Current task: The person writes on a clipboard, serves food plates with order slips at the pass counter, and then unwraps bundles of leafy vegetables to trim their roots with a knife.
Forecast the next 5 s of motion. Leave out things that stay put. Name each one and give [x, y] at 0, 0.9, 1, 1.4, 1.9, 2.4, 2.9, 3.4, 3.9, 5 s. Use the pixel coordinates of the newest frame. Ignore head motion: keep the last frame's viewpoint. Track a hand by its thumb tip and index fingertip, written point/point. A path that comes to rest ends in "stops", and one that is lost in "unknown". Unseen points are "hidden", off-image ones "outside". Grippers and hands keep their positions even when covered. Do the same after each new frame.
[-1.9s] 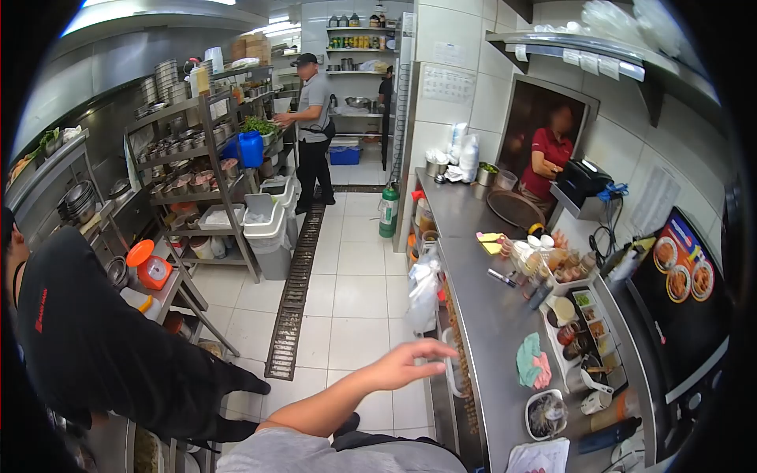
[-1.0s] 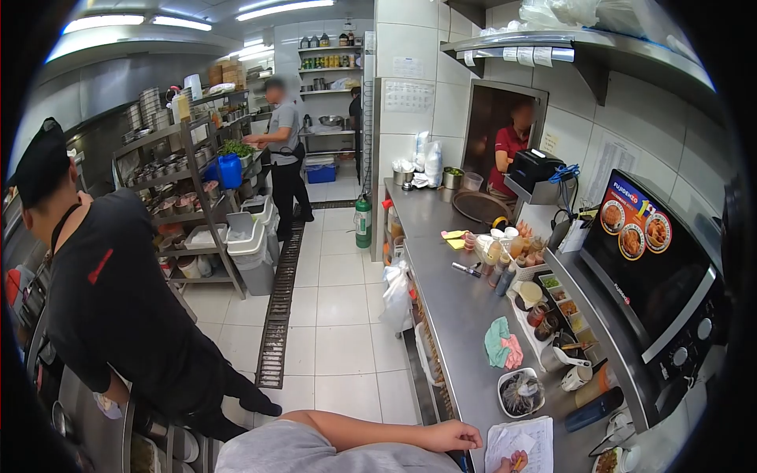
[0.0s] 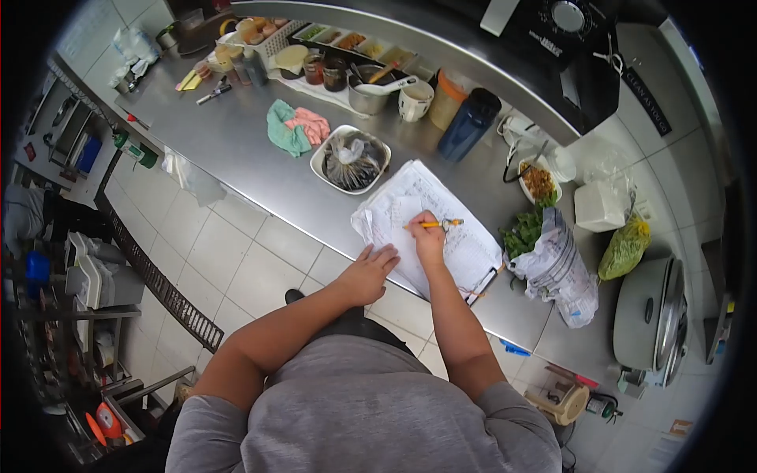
yellow pen: [439, 223] [432, 236] [424, 263] [453, 292] [466, 285] [467, 286] [493, 275] [487, 260] stops
white order slip: [395, 219] [420, 210] [443, 213] [487, 251] [497, 244] [503, 245] [516, 243] [532, 242] stops
left hand: [382, 288]/[396, 257] [393, 262]/[401, 229] [383, 251]/[390, 222] [380, 260]/[379, 229] [382, 236]/[378, 209] [394, 242]/[409, 225] [434, 311]/[458, 286] stops
right hand: [411, 223]/[412, 226] [421, 221]/[421, 219] [420, 241]/[419, 233] [455, 280]/[462, 268] [466, 275]/[474, 263] [467, 275]/[473, 264] [484, 257]/[489, 248] [470, 250]/[474, 253] stops

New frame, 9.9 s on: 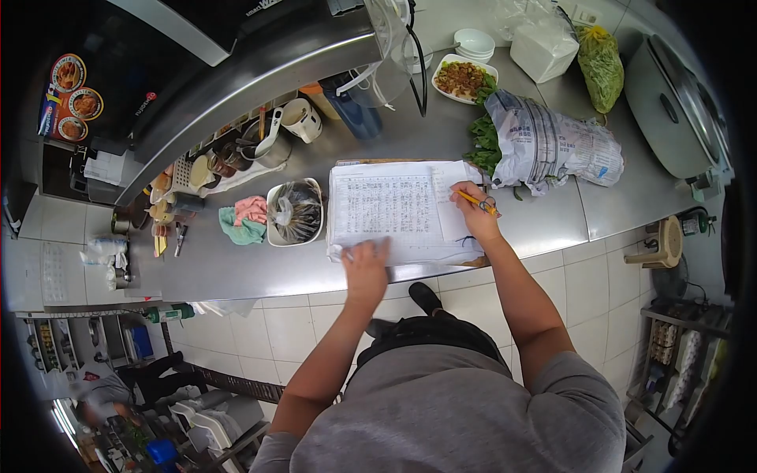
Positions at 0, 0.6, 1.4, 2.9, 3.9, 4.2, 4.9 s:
left hand: [380, 262]/[383, 239] [365, 259]/[345, 241] [451, 274]/[448, 237] [440, 280]/[441, 241] [439, 280]/[443, 240] unknown
right hand: [456, 195]/[455, 192] [455, 196]/[455, 191] [459, 194]/[459, 190] [443, 210]/[446, 210] [450, 208]/[452, 210] stops

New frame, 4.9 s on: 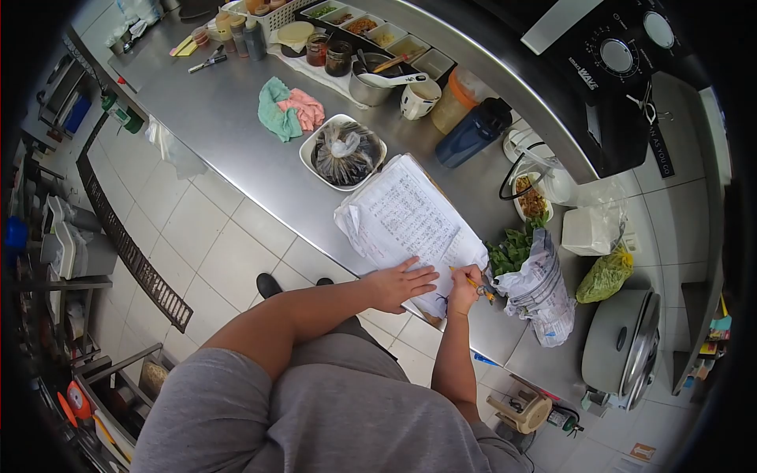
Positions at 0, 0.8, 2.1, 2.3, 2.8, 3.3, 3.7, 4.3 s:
yellow pen: [472, 283] [467, 283] [469, 288] [469, 288] [470, 290] [473, 291] [459, 290] [452, 292]

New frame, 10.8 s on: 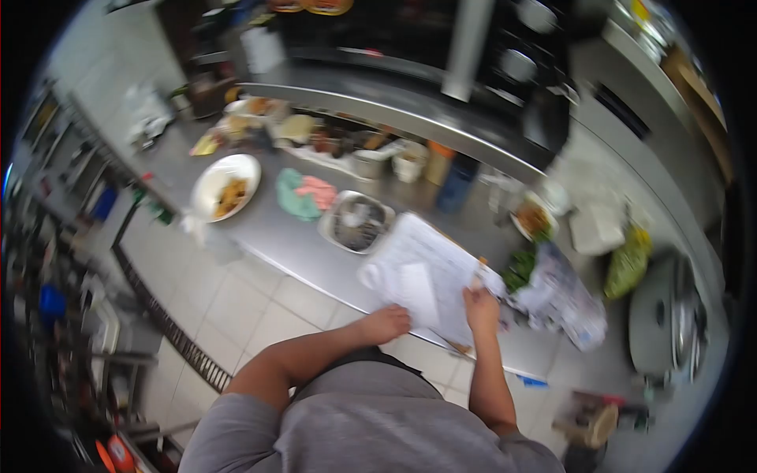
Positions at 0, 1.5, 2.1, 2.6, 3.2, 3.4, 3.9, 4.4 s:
yellow pen: [479, 273] [460, 278] stops
white order slip: [416, 294] [169, 188] [189, 136] [215, 121] stops
left hand: [401, 335]/[402, 331] [162, 188]/[164, 178] [182, 136]/[188, 129] [208, 120]/[212, 114] [212, 119]/[218, 112] [214, 117]/[218, 110] [186, 130]/[191, 120] [197, 168]/[204, 159]
right hand: [462, 290]/[473, 295] [194, 158]/[198, 156] [199, 135]/[207, 130] [203, 131]/[209, 124] [212, 107]/[221, 101] [210, 107]/[220, 101] [174, 145]/[184, 135] [227, 233]/[235, 231]

